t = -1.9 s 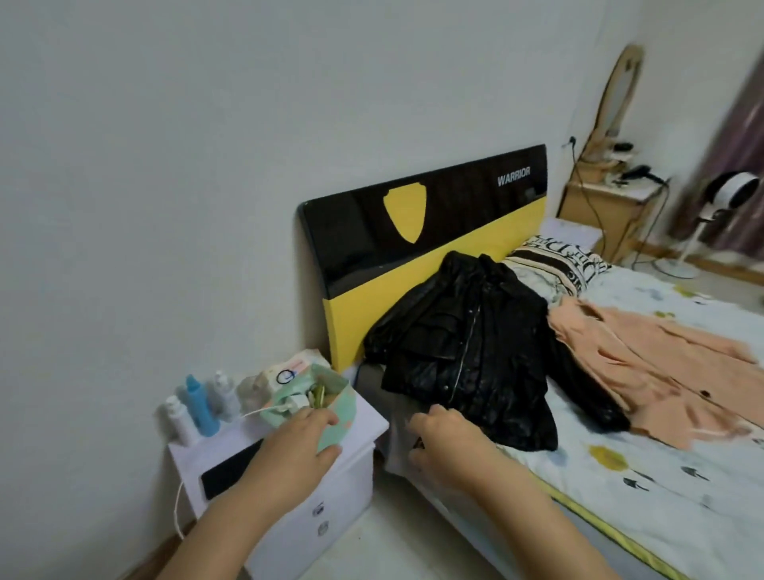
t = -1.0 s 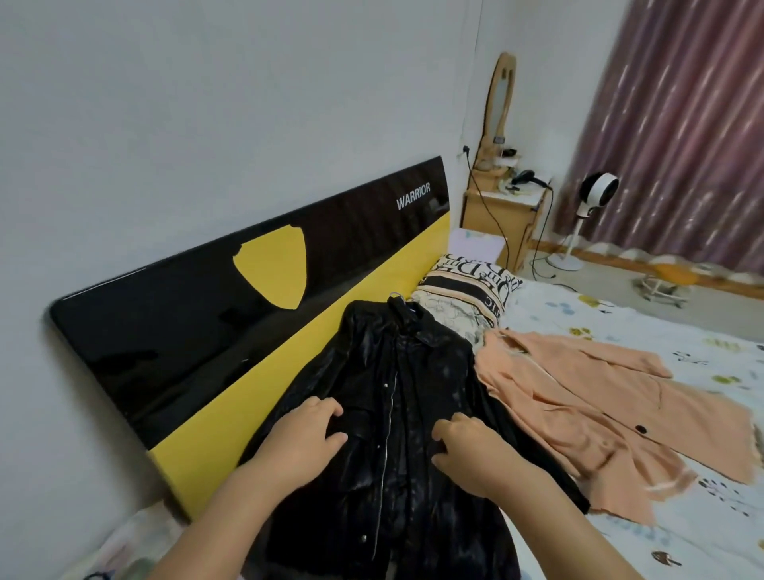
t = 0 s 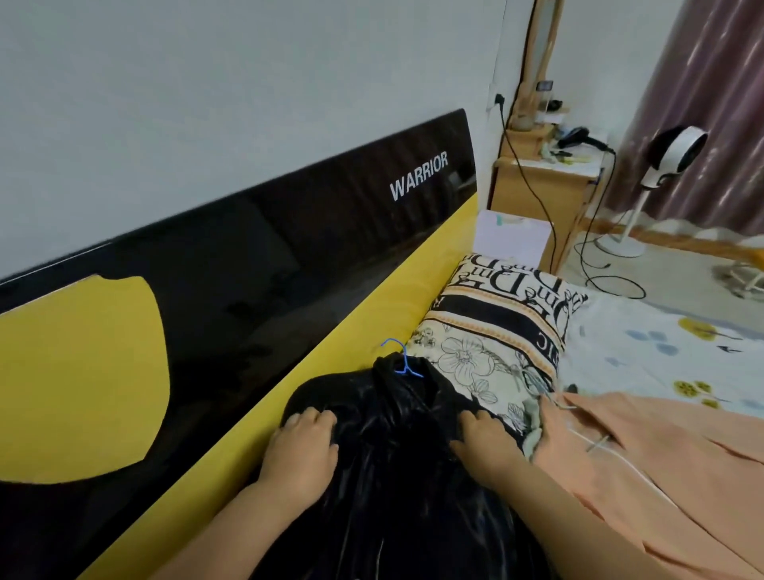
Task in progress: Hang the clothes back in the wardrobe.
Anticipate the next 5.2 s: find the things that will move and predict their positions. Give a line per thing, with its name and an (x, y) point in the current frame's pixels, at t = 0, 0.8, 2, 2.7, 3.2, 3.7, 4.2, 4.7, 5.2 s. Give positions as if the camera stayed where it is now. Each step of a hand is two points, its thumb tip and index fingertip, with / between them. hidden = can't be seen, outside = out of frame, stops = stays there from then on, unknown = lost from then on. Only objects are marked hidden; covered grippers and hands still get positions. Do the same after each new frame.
left hand: (342, 431)/(341, 406) (367, 390)/(349, 384) unknown
right hand: (449, 438)/(461, 422) (426, 394)/(447, 393) unknown

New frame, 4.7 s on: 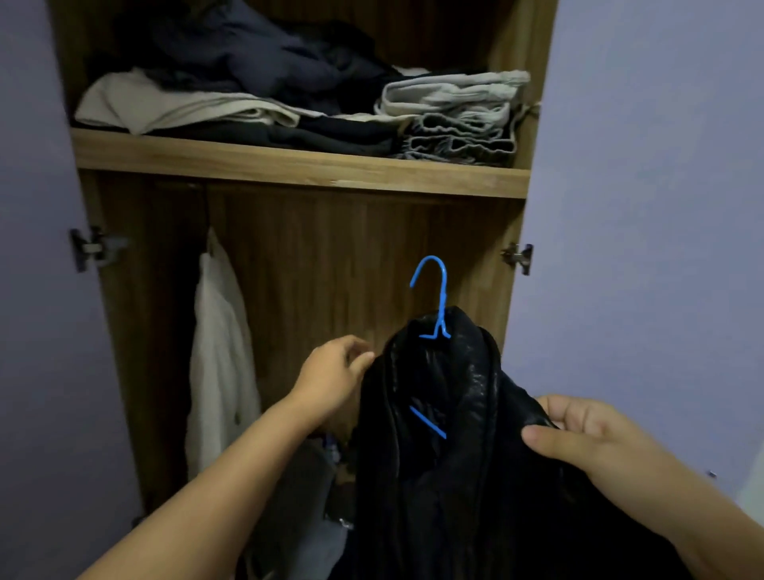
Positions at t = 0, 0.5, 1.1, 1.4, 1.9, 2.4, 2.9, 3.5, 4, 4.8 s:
black jacket on blue hanger: (460, 472) (334, 350) (265, 307) (256, 306) (249, 315) (241, 349) (241, 349) (241, 349) hidden hidden
left hand: (372, 351)/(371, 344) (241, 287)/(242, 282) (219, 278)/(206, 250) (217, 276)/(208, 252) (216, 283)/(207, 258) (228, 315)/(230, 300) (339, 386)/(339, 369) (494, 531)/(494, 500) outside unknown
right hand: (507, 444)/(504, 443) (349, 319)/(341, 323) (262, 257)/(261, 261) (246, 252)/(243, 250) (233, 251)/(236, 247) (260, 326)/(266, 318) (371, 408)/(381, 396) (535, 572)/(546, 555) outside unknown

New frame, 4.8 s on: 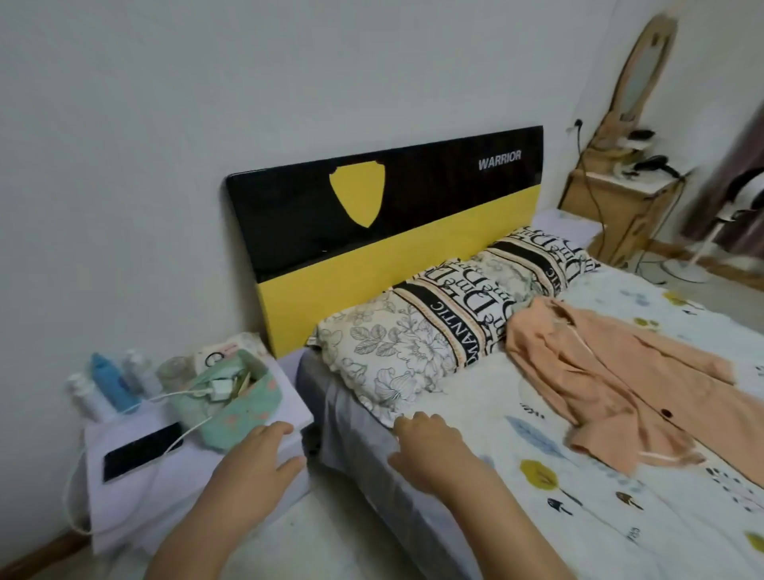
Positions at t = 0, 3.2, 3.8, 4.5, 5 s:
left hand: (304, 441)/(297, 410) (740, 418)/(749, 415) outside outside outside
right hand: (392, 446)/(398, 423) outside outside outside outside

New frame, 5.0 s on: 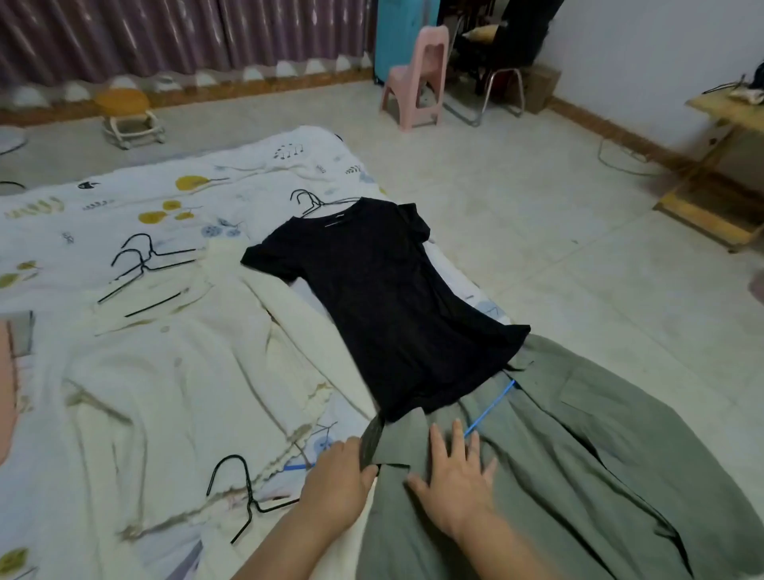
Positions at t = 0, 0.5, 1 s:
bunch of green clothes on hangers: (549, 466) (552, 474) (600, 470)
left hand: (374, 458)/(362, 444) (423, 437)/(401, 420) (492, 455)/(481, 438)
right hand: (407, 465)/(435, 416) (421, 479)/(444, 422) (509, 456)/(508, 409)

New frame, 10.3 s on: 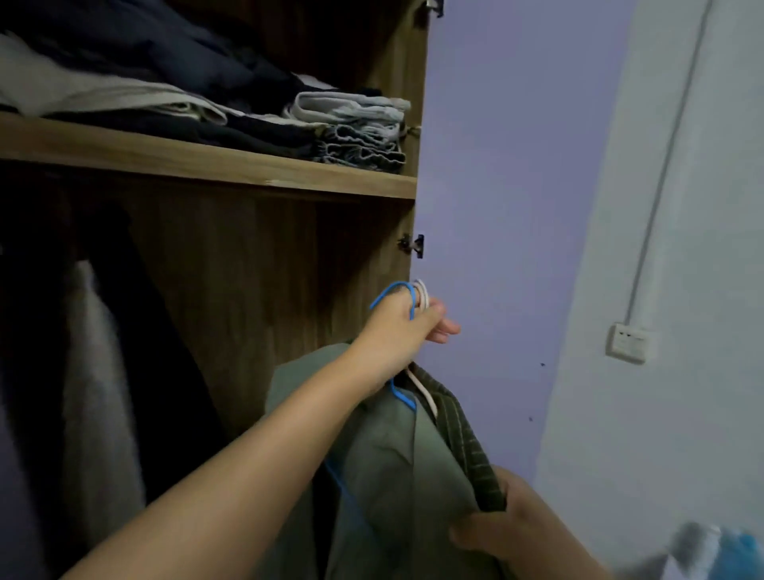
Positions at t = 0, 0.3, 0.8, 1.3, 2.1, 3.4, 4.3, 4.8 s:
bunch of green clothes on hangers: (388, 472) (377, 424) (295, 357) (246, 304) (218, 288) (196, 302) (210, 294) (200, 297)
left hand: (437, 304)/(448, 314) (374, 320)/(349, 304) (326, 329)/(323, 319) (255, 285)/(260, 271) (185, 244)/(180, 230) (152, 272)/(125, 258) (198, 235)/(196, 224) (172, 231)/(167, 218)
right hand: (445, 546)/(414, 485) (415, 438)/(386, 414) (303, 358)/(286, 333) (240, 296)/(233, 274) (211, 262)/(210, 242) (192, 260)/(189, 247) (192, 256)/(186, 237) (189, 250)/(180, 230)

